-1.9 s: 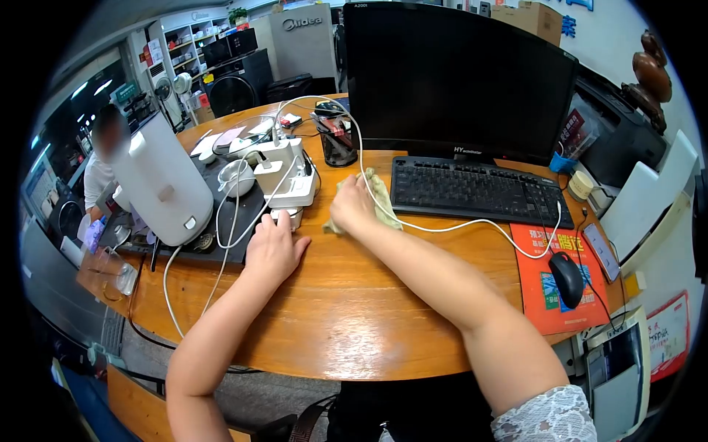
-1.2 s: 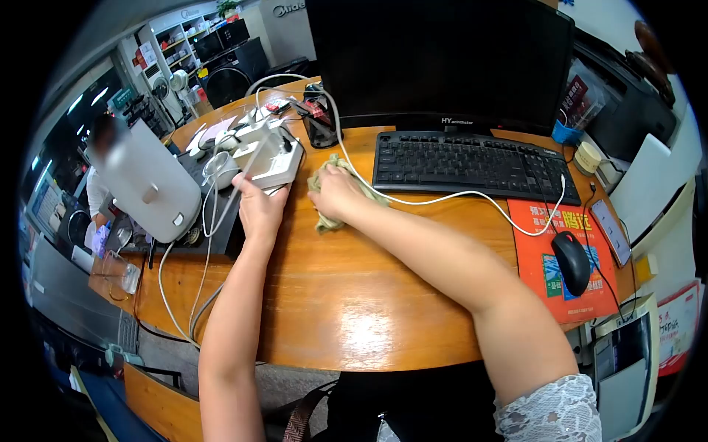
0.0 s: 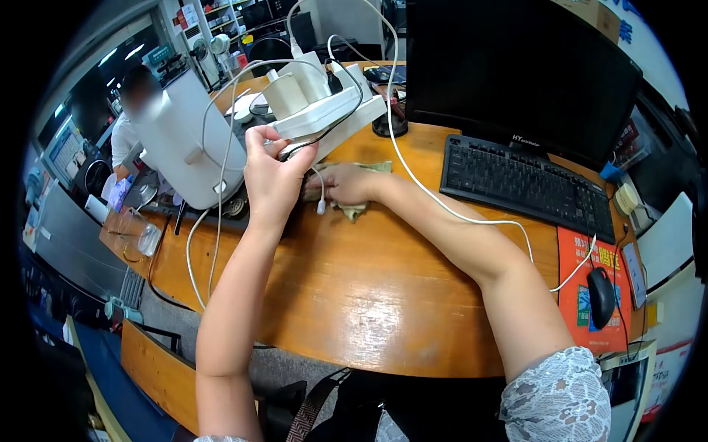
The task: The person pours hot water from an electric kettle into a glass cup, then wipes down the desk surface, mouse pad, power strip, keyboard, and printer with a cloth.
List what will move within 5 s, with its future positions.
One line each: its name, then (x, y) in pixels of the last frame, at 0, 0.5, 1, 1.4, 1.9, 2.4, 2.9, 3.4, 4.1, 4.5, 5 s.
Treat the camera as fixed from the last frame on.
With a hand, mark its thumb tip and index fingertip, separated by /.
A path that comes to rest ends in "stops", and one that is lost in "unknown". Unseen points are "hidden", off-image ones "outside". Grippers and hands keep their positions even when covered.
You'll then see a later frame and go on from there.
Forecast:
green cleaning cloth: (354, 197) (398, 205) (298, 344) (384, 228) (348, 241) (330, 372) (516, 336) (537, 268) (492, 234) (485, 211) (499, 201)
white power strip with chargers: (317, 105) (328, 141) (347, 152) (321, 130) (331, 134) (333, 155) (341, 147) stops
white charging cable: (454, 213) (454, 213) (454, 213) (454, 213) (454, 213) (454, 213) (454, 213) (488, 148) (480, 123) (489, 101) (516, 70)
black keyboard: (529, 188) (529, 188) (529, 188) (529, 188) (529, 188) (529, 188) (529, 188) (533, 187) (525, 179) (536, 165) (552, 153)
left hand: (310, 143)/(278, 138) (329, 174)/(297, 172) (349, 192)/(313, 176) (315, 159)/(285, 152) (325, 164)/(299, 163) (335, 189)/(309, 192) (453, 290)/(464, 259) (472, 157)/(462, 151) (470, 125)/(469, 147) (484, 109)/(495, 123) (523, 79)/(529, 91)
right hand: (325, 194)/(303, 192) (382, 199)/(364, 187) (272, 371)/(259, 364) (384, 223)/(368, 202) (319, 259)/(305, 246) (311, 419)/(303, 410) (501, 366)/(499, 343) (542, 268)/(544, 244) (493, 215)/(488, 205) (488, 202)/(483, 190) (506, 197)/(494, 177)

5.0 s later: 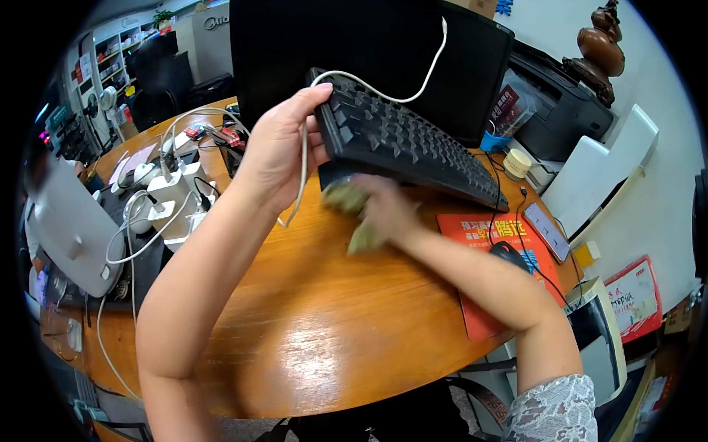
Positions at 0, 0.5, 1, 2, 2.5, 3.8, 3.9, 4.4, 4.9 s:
green cleaning cloth: (358, 214) (386, 210) (362, 214) (285, 243) (219, 403) (390, 372) (415, 367) (532, 356) (556, 325)
white charging cable: (337, 74) (312, 40) (269, 57) (251, 174) (290, 120) (274, 180) (277, 180) (321, 212) (321, 212)
black keyboard: (412, 146) (398, 122) (382, 133) (389, 125) (402, 165) (380, 188) (379, 186) (401, 193) (401, 193)
black wired mouse: (509, 256) (509, 256) (509, 256) (509, 256) (509, 256) (509, 256) (509, 256) (509, 256) (513, 271)
left hand: (326, 84)/(338, 96) (288, 63)/(316, 70) (258, 70)/(294, 73) (270, 80)/(305, 87) (277, 115)/(302, 123) (254, 192)/(271, 186) (258, 194)/(273, 188) (289, 196)/(275, 177) (478, 268)/(472, 273)
right hand: (365, 208)/(347, 191) (385, 194)/(375, 187) (349, 165)/(341, 160) (285, 249)/(262, 243) (190, 424)/(190, 424) (410, 351)/(382, 350) (437, 347)/(414, 344) (550, 342)/(541, 333) (540, 303)/(553, 303)

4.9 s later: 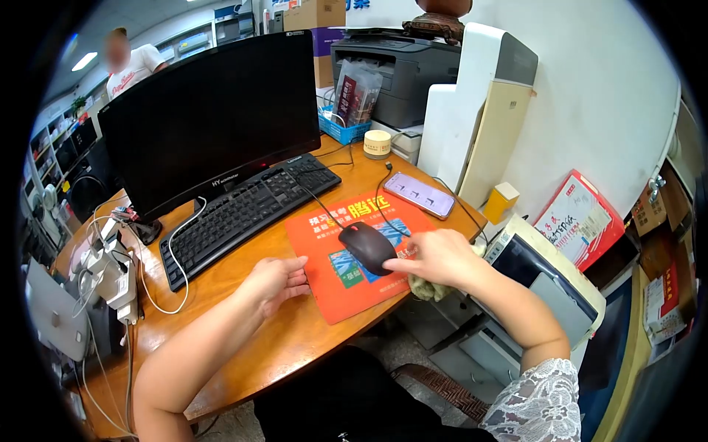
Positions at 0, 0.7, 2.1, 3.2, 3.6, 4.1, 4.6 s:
green cleaning cloth: (431, 285) (352, 337) (450, 224) (271, 328) (338, 270) (354, 256) (337, 281)
red mouse pad: (356, 254) (292, 301) (264, 305) (217, 331) (213, 328) (229, 336) (229, 336)
black wired mouse: (367, 246) (278, 297) (224, 282) stops
smartphone: (419, 194) (419, 194) (404, 197) (192, 345) stops
black USB cable: (456, 201) (456, 201) (456, 201) (456, 201) (456, 201) (456, 201) (425, 241)
left hand: (303, 256)/(309, 261) (228, 311)/(247, 301) (296, 367)/(298, 345) (150, 321)/(151, 317) (138, 323)/(133, 310) (278, 255)/(280, 234) (403, 240)/(413, 233)
right hand: (390, 268)/(422, 263) (289, 327)/(326, 307) (429, 219)/(427, 196) (232, 308)/(241, 295) (342, 241)/(331, 236) (347, 282)/(336, 263) (296, 318)/(286, 308)

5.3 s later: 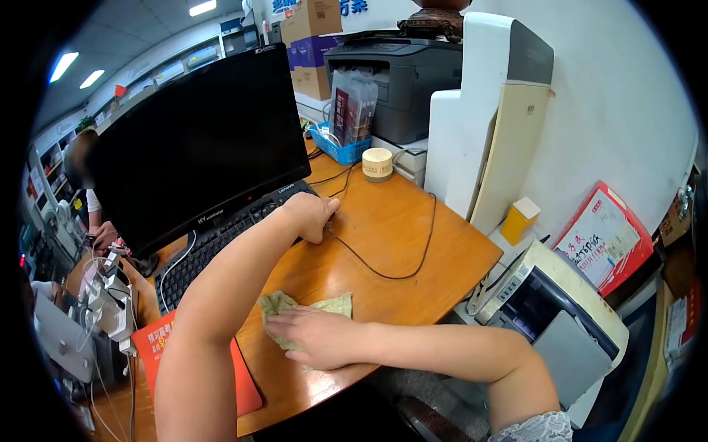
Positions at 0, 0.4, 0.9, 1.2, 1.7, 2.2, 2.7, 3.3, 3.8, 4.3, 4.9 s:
green cleaning cloth: (297, 312) (281, 288) (340, 223) (372, 204) (359, 192) (361, 194) (372, 178) (403, 196) (467, 245) (469, 279) (434, 356)
black keyboard: (216, 245) (270, 230) (259, 229) (237, 246) stops
black USB cable: (393, 277) (386, 269) (415, 260) (414, 230) (410, 189) (416, 191) (416, 181) (421, 190) (421, 210) stops
small round cream speaker: (377, 164) (377, 164) (377, 164) (377, 164) (377, 164) (379, 162) (363, 118) (364, 158) (369, 169) stops
left hand: (317, 233)/(329, 212) (313, 214)/(320, 203) (320, 215)/(320, 203) (327, 219)/(324, 213) (338, 146)/(328, 150) (386, 171)/(371, 139) (372, 126)/(355, 98) (371, 164)/(356, 139) (375, 185)/(361, 148) (353, 322)/(384, 289) (175, 438)/(175, 409)
right hand: (291, 352)/(272, 324) (277, 323)/(266, 303) (300, 239)/(301, 231) (357, 219)/(356, 209) (328, 196)/(331, 194) (321, 183)/(331, 176) (345, 166)/(358, 162) (370, 184)/(384, 177) (448, 260)/(457, 247) (459, 294)/(469, 296) (432, 342)/(428, 344)

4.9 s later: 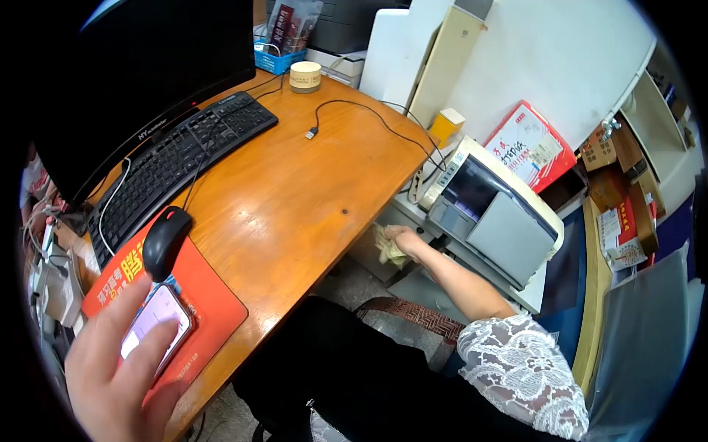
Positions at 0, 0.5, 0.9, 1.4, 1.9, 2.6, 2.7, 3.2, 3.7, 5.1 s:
green cleaning cloth: (388, 246) (394, 271) (385, 275) (387, 270) (395, 162) (399, 253) (395, 277) (372, 266) (365, 259) (412, 212)
left hand: (171, 396)/(160, 330) outside/(246, 425) (238, 359)/(233, 352) (324, 341)/(320, 319) (301, 298)/(291, 282) (301, 295)/(285, 276) (303, 295)/(289, 278) (364, 285)/(354, 249) (348, 255)/(354, 252) (326, 289)/(320, 289)
right hand: (384, 231)/(379, 235) (386, 260)/(385, 258) (388, 262)/(385, 258) (397, 258)/(387, 251) (392, 124)/(397, 112) (402, 264)/(389, 267) (395, 271)/(384, 272) (385, 265)/(373, 264) (367, 284)/(370, 248) (423, 215)/(421, 211)

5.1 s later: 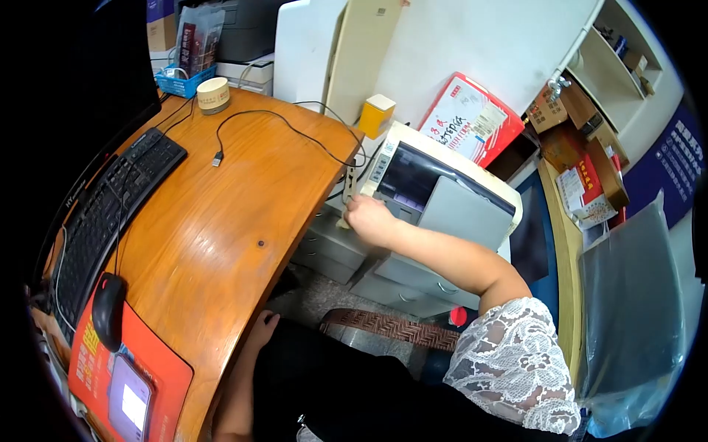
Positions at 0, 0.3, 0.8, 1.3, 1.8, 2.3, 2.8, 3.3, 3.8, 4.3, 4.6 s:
green cleaning cloth: (346, 218) (366, 183) (378, 196) (374, 195) (365, 197) (382, 182) (419, 139) (408, 138) (404, 134) (392, 150) (389, 211)
left hand: (279, 315)/(274, 315) (276, 316)/(270, 314) (275, 316)/(269, 313) (275, 315)/(266, 312) (273, 316)/(266, 312) (272, 318)/(265, 314) (276, 315)/(270, 312) (298, 302)/(295, 299) (296, 305)/(294, 303) (297, 304)/(294, 302) (290, 315)/(286, 312)
right hand: (360, 218)/(357, 215) (370, 198)/(365, 187) (372, 196)/(356, 186) (370, 197)/(356, 187) (356, 190)/(353, 179) (357, 197)/(358, 195) (409, 119)/(412, 113) (397, 124)/(400, 120) (396, 117)/(397, 115) (388, 150)/(387, 131) (389, 205)/(379, 197)

